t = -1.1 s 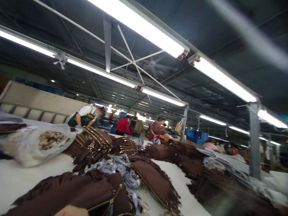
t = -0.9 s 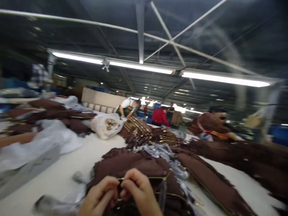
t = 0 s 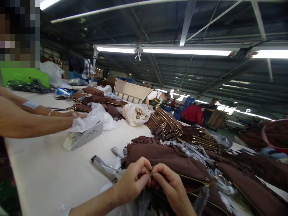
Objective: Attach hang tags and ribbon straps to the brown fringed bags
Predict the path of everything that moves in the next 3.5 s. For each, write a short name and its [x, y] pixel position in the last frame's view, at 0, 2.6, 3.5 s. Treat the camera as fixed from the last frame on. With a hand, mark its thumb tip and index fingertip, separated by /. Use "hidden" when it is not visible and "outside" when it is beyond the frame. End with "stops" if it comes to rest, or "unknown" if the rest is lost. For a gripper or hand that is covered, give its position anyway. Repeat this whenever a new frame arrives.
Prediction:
brown fringed bag: [166, 163] [171, 170] [155, 159]
left hand: [150, 178]/[150, 173] [141, 151]/[143, 157] [149, 165]/[151, 173]

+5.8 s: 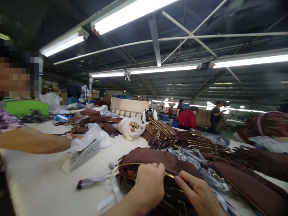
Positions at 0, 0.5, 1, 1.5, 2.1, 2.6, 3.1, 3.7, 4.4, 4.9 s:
brown fringed bag: [153, 163] [155, 165] [152, 163] [165, 157] [118, 130] [140, 166] [144, 168] [137, 175] [145, 205] [145, 205]
kraft hang tag with string: hidden hidden hidden hidden hidden hidden hidden hidden [283, 208] [262, 215]
left hand: [158, 175]/[159, 176] [118, 170]/[120, 169] [116, 172]/[131, 164] [138, 159]/[142, 162] [162, 123]/[162, 124] [165, 156]/[164, 160] [172, 183]/[184, 180] [174, 183]/[181, 181] outside/[228, 215] outside
right hand: [175, 176]/[184, 190] [187, 181]/[194, 195] [190, 179]/[190, 180] [198, 176]/[196, 170] [240, 179]/[235, 175] outside outside outside [268, 212]/[276, 213] outside

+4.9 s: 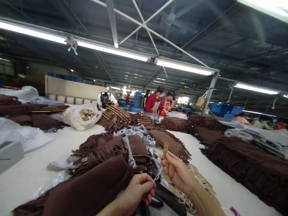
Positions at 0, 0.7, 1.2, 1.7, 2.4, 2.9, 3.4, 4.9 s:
brown fringed bag: [88, 190] [88, 190] [87, 178] [112, 151] [114, 132] [114, 131] [106, 133] [113, 136]
kraft hang tag with string: [165, 151] [141, 189] [140, 156] [129, 142] [125, 140] [123, 141] hidden [123, 144]
left hand: [154, 186]/[154, 188] [138, 184]/[140, 192] [102, 177]/[116, 165] [102, 137]/[105, 140] [115, 135]/[120, 134] [120, 136]/[117, 143] [119, 142]/[120, 142] [116, 147]/[121, 144]
right hand: [164, 154]/[164, 155] [138, 194]/[134, 192] [142, 154]/[141, 163] [132, 140]/[129, 147] [124, 140]/[123, 146] [123, 141]/[120, 145] [124, 142]/[125, 148] [125, 142]/[124, 148]

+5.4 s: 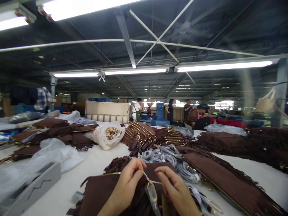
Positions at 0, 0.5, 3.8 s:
brown fringed bag: [133, 193] [131, 193] [146, 194]
kraft hang tag with string: [155, 182] hidden [152, 173]
left hand: [142, 172]/[142, 177] [146, 175]/[146, 177] [149, 172]/[147, 175]
right hand: [156, 174]/[153, 175] [150, 178]/[148, 185] [158, 172]/[155, 185]

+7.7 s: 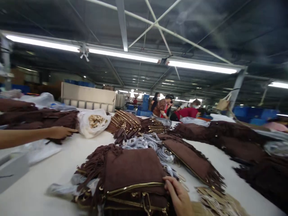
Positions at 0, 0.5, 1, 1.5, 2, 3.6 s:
brown fringed bag: [191, 160] [191, 160] [179, 143] [200, 145] [185, 134] [133, 162]
right hand: [170, 183]/[165, 181] [177, 169]/[175, 172] [195, 152]/[197, 152] [210, 134]/[213, 135] [194, 119]/[193, 121] unknown

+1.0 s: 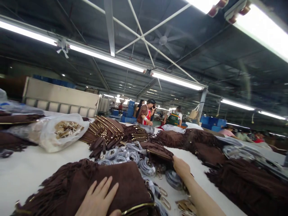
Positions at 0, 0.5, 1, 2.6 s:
brown fringed bag: [158, 153] [176, 155] [163, 146] [81, 207]
left hand: [117, 213]/[118, 186] [119, 211]/[119, 187] [119, 215]/[118, 189] outside
right hand: [172, 163]/[174, 162] [185, 143]/[187, 144] [171, 129]/[171, 132] unknown

